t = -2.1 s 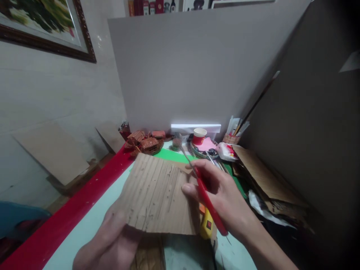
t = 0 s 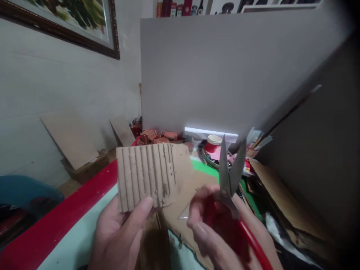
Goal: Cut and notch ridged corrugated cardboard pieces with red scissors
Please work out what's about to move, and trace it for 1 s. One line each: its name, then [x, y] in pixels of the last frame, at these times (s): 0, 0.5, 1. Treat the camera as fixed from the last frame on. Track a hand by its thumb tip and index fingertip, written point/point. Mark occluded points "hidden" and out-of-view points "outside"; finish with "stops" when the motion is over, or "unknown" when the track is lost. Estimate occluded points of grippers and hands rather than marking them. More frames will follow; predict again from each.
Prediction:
corrugated cardboard piece: [153, 175] [170, 193] [164, 175]
red-handled scissors: hidden [219, 221] [219, 208]
left hand: [153, 188]/[134, 169] [168, 205]/[155, 192] [148, 186]/[137, 163]

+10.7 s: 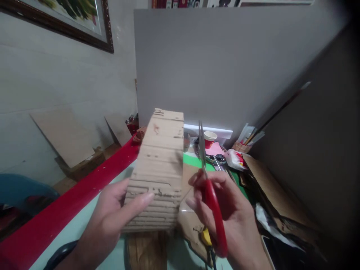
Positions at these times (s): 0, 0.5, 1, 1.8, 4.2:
corrugated cardboard piece: [159, 170] [177, 207] [210, 203] [212, 195] [172, 144]
red-handled scissors: [207, 187] [209, 199] [256, 179] [243, 179] [236, 183]
left hand: [158, 191]/[161, 177] [191, 203]/[194, 205] [230, 193]/[220, 192] [215, 192]/[222, 189] [164, 127]/[180, 114]
right hand: [186, 200]/[195, 189] [190, 211]/[207, 201] [226, 195]/[245, 186] [220, 192]/[242, 179] [246, 191]/[241, 164]

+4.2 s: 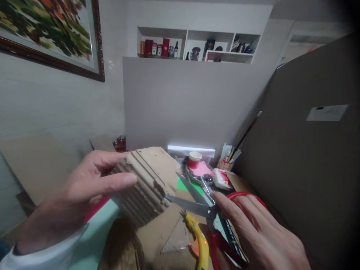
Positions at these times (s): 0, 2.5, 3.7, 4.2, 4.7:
corrugated cardboard piece: [147, 182] [187, 210] [193, 207] [195, 196] [189, 197]
red-handled scissors: [213, 214] [223, 214] [256, 199] [263, 202] [227, 199]
left hand: [139, 168]/[156, 151] [175, 211]/[185, 195] [171, 207]/[179, 185] [174, 205]/[190, 196] [167, 210]/[183, 196]
right hand: [224, 222]/[214, 194] [224, 236]/[216, 208] [230, 189]/[235, 181] [231, 194]/[241, 181] [216, 201]/[219, 189]

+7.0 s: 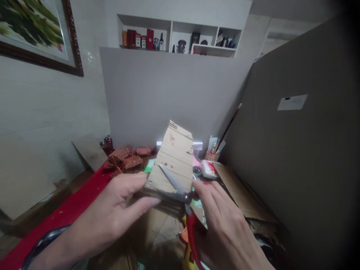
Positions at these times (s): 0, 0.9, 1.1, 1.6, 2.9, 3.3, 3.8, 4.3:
corrugated cardboard piece: [171, 167] [173, 190] [179, 192] [183, 212] [191, 223] [176, 189] [165, 162] [169, 165]
red-handled scissors: [188, 201] [200, 217] [225, 208] [204, 209] [237, 197] [241, 184] [209, 193] [203, 193]
left hand: [162, 197]/[184, 187] [162, 205]/[184, 202] [172, 206]/[186, 204] [180, 223]/[200, 225] [174, 234]/[187, 245] [158, 200]/[173, 185] [145, 185]/[156, 164] [153, 191]/[169, 173]
right hand: [198, 207]/[188, 182] [199, 233]/[198, 229] [192, 215]/[198, 204] [181, 222]/[188, 200] [209, 197]/[217, 180] [226, 186]/[231, 170] [215, 206]/[204, 180] [205, 206]/[194, 179]

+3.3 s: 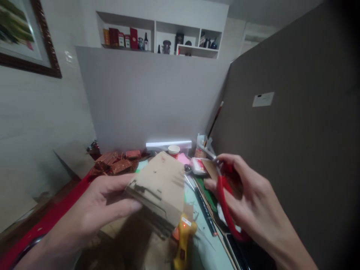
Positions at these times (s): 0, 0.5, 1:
corrugated cardboard piece: [160, 189] [147, 164] [151, 166]
red-handled scissors: [221, 177] [192, 189] [186, 190]
left hand: [141, 203]/[156, 186] [127, 188]/[136, 166] [136, 194]/[149, 175]
right hand: [208, 180]/[212, 165] [198, 201]/[187, 177] [189, 202]/[178, 177]

